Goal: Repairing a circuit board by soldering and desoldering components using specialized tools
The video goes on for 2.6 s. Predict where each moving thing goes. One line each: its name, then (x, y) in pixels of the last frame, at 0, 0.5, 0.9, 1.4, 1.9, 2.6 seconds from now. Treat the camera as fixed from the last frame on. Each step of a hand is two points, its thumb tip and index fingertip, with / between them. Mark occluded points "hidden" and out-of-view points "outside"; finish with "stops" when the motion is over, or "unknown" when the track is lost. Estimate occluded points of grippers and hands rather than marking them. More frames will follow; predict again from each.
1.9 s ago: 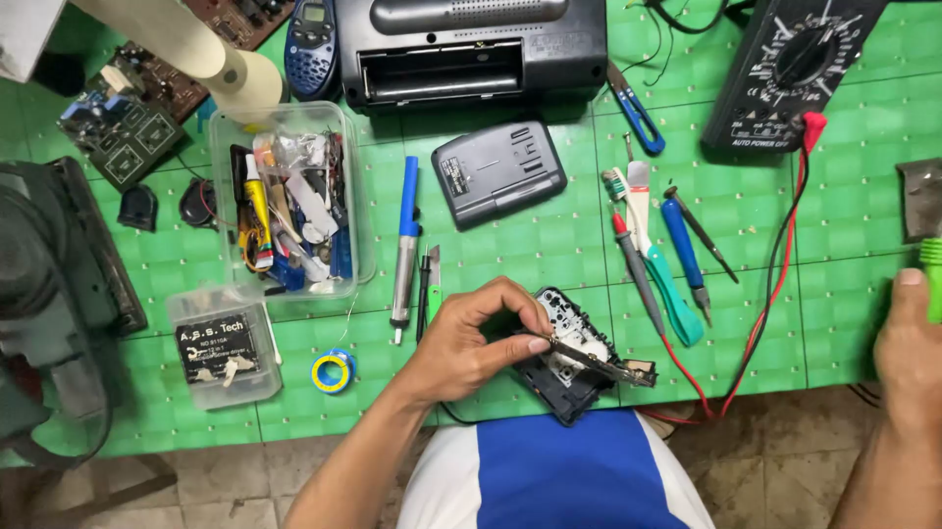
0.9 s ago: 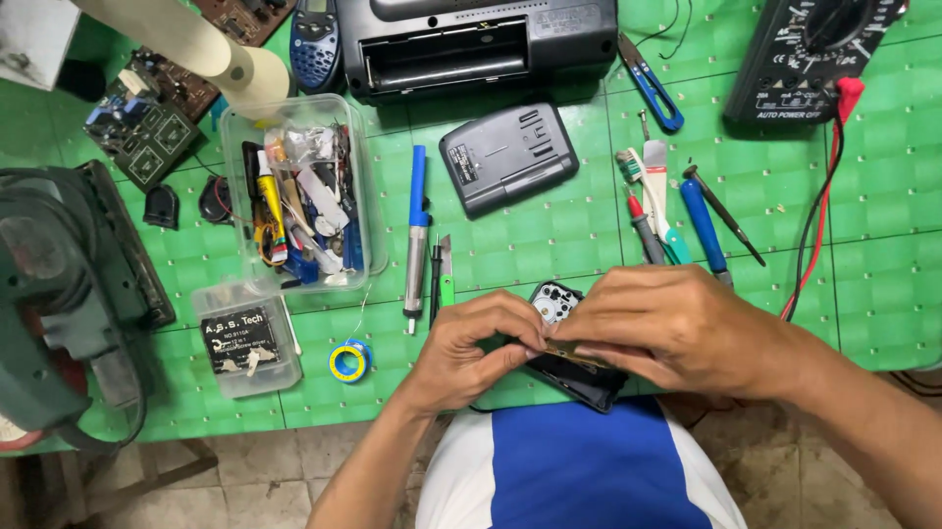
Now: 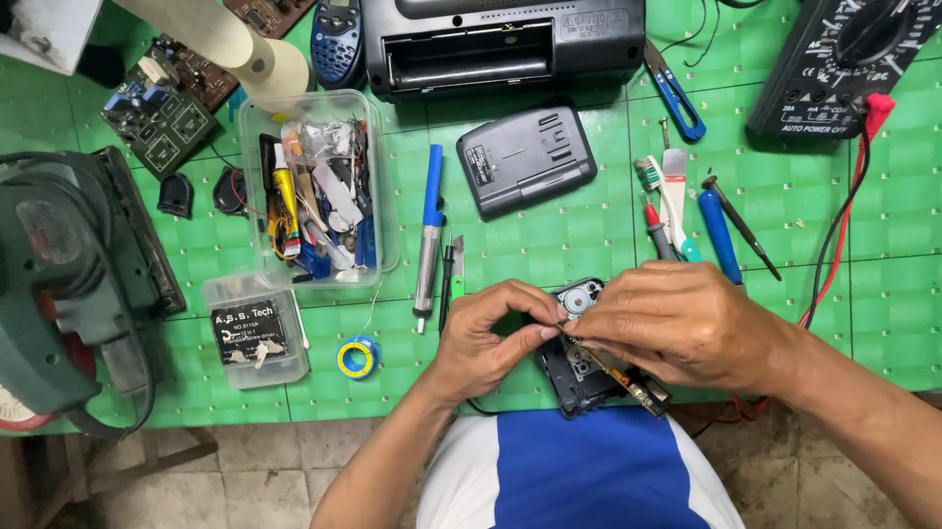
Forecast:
green circuit board: (615, 373) (611, 374) (613, 370) (604, 324) (599, 338) (611, 344)
black cassette player chassis with white gears: (583, 353) (583, 353) (583, 353) (583, 353) (583, 353) (599, 368)
left hand: (555, 326)/(552, 323) (555, 325)/(549, 320) (554, 326)/(550, 318) (566, 298)/(560, 282) (557, 333)/(560, 322) (579, 408)/(565, 271)
right hand: (591, 355)/(573, 330) (584, 344)/(574, 328) (587, 345)/(573, 325) (633, 332)/(608, 289) (628, 335)/(614, 315) (630, 312)/(614, 295)

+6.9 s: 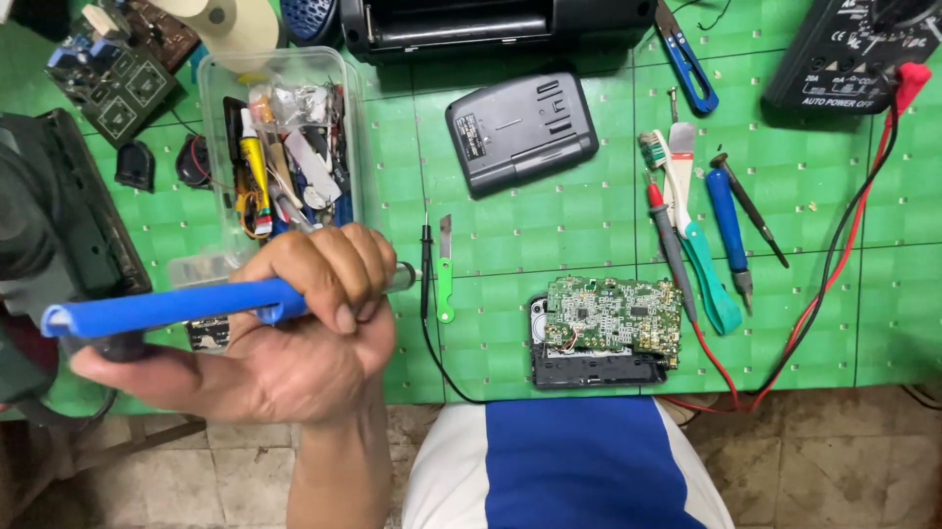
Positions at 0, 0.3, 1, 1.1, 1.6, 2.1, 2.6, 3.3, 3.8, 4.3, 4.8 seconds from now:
green circuit board: (612, 317) (612, 317) (612, 317) (612, 317) (612, 317) (612, 317) (612, 305) (574, 305) stops
black cassette player chassis with white gears: (595, 347) (595, 347) (595, 347) (595, 347) (595, 347) (595, 347) (577, 322) (540, 308) stops
blue and silver desoldering pump: (265, 298) (311, 264) (501, 150) (502, 152) (426, 194) (499, 391) (463, 343) (440, 295) (467, 260) (511, 164) (499, 156)
green-handled soldering iron: hidden (867, 356) (771, 345) (761, 340) (785, 310) (693, 292) (685, 283) (646, 311) (763, 321) (744, 318) (753, 306)
left hand: (119, 397)/(339, 320) (203, 289)/(383, 300) (481, 135)/(526, 140) (482, 138)/(525, 142) (397, 191)/(451, 181) (543, 400)/(494, 409) (502, 341)/(486, 351) (456, 290)/(461, 283) (455, 281)/(480, 235) (521, 173)/(531, 134) (509, 165)/(528, 129)

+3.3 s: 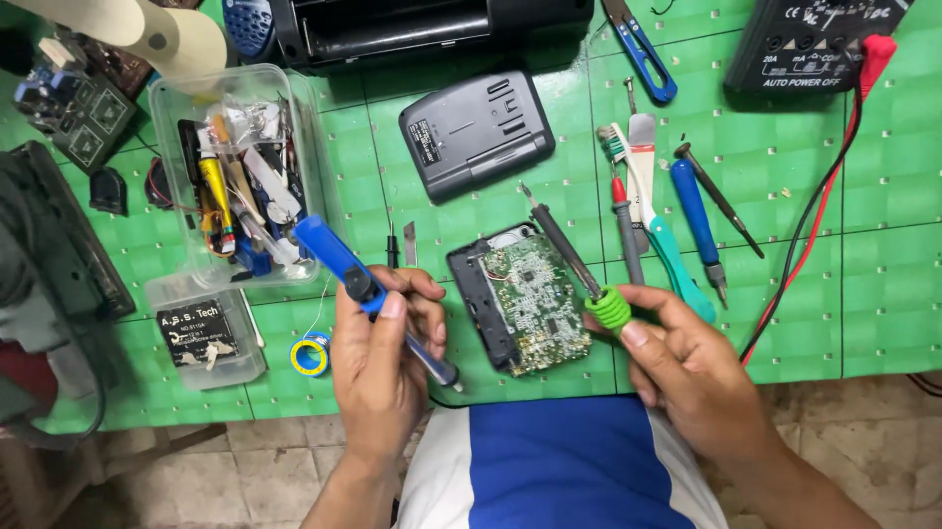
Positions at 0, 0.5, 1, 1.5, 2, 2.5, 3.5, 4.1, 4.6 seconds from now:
blue and silver desoldering pump: (380, 306) (385, 272) (430, 172) (425, 162) (429, 166) (432, 176) (438, 181) stops
green-handled soldering iron: (608, 307) (726, 313) (704, 312) (716, 297) (707, 288) stops
left hand: (395, 300)/(402, 292) (369, 295)/(401, 246) (436, 181)/(452, 139) (431, 172)/(456, 133) (434, 172)/(461, 135) (431, 185)/(454, 146) (439, 191)/(462, 153) stops
right hand: (631, 330)/(614, 295) (745, 334)/(754, 298) (730, 322)/(732, 303) (740, 316)/(739, 290) (732, 315)/(735, 275) (725, 311)/(737, 289) (728, 311)/(743, 307) (723, 318)/(735, 297) (727, 311)/(734, 291)

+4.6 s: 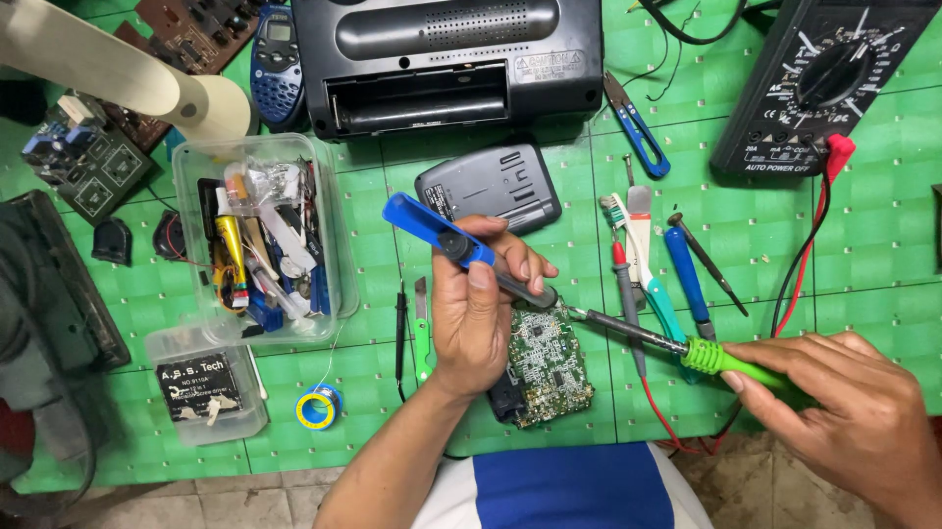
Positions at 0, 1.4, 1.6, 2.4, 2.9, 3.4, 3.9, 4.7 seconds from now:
blue and silver desoldering pump: (475, 256) (484, 258) (487, 258) (480, 262) (487, 263) (493, 264) (500, 266) (453, 282)
green-handled soldering iron: (704, 356) (703, 355) (703, 355) (719, 363) (711, 361) (709, 361) (709, 360) (739, 364)
left hand: (480, 267)/(498, 231) (493, 271)/(511, 235) (495, 269)/(514, 239) (487, 274)/(501, 240) (492, 272)/(508, 238) (499, 275)/(517, 238) (507, 275)/(526, 244) (429, 300)/(475, 261)
right hand: (728, 373)/(733, 355) (726, 374)/(735, 360) (725, 372)/(734, 359) (742, 379)/(748, 356) (737, 377)/(739, 359) (735, 376)/(738, 358) (733, 377)/(736, 360) (766, 378)/(773, 355)

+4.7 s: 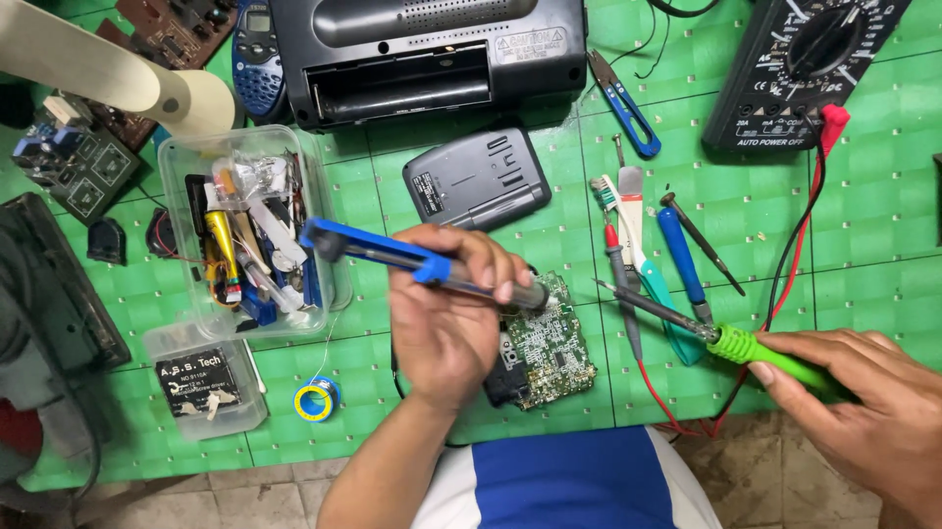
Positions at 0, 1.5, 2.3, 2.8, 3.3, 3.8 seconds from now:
blue and silver desoldering pump: (431, 269) (483, 262) (494, 259) (482, 256) (299, 303) (365, 274)
green-handled soldering iron: (733, 345) (702, 344) (700, 342) (705, 343) (741, 343) (716, 346)
left hand: (407, 288)/(454, 247) (498, 268)/(494, 227) (510, 264)/(513, 230) (505, 257)/(504, 236) (224, 366)/(347, 320) (295, 302)/(339, 245)
right hand: (760, 359)/(767, 335) (724, 359)/(729, 343) (722, 358)/(728, 346) (727, 358)/(731, 340) (764, 358)/(770, 333) (740, 366)/(740, 335)

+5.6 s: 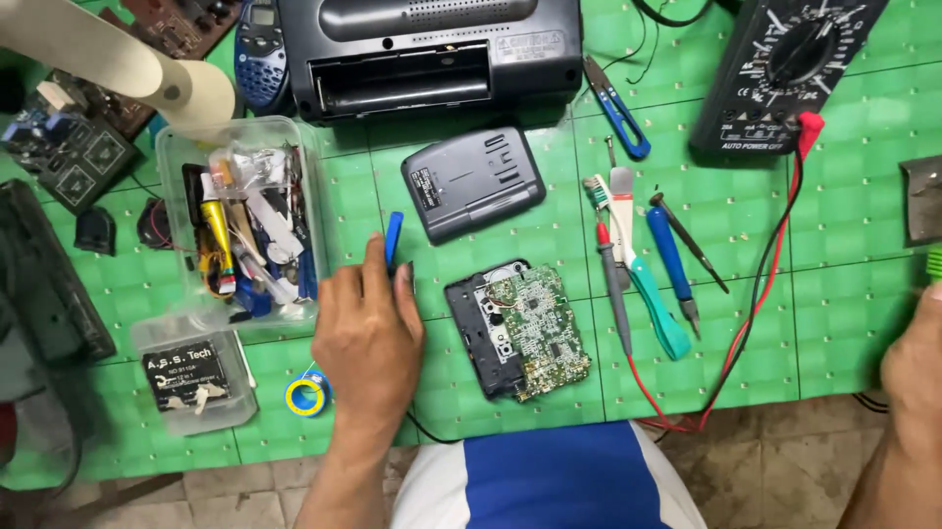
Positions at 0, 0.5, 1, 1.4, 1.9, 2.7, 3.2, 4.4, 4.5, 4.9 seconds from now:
green circuit board: (542, 331) (542, 331) (542, 331) (544, 329) (565, 322) (571, 338) (552, 349) (552, 353) (552, 353) (564, 343)
black cassette player chassis with white gears: (503, 329) (503, 329) (519, 334) (514, 339) (545, 352) (557, 351) stops
blue and silver desoldering pump: (390, 262) (389, 263) (364, 289) stops
left hand: (400, 266)/(378, 241) (424, 258)/(373, 225) (553, 318)/(527, 247) (491, 298)/(483, 266) (495, 361)/(481, 331) (520, 346)/(513, 338) (517, 366)/(523, 335) (510, 363)/(534, 341) (510, 363)/(534, 341) (518, 364)/(537, 338)

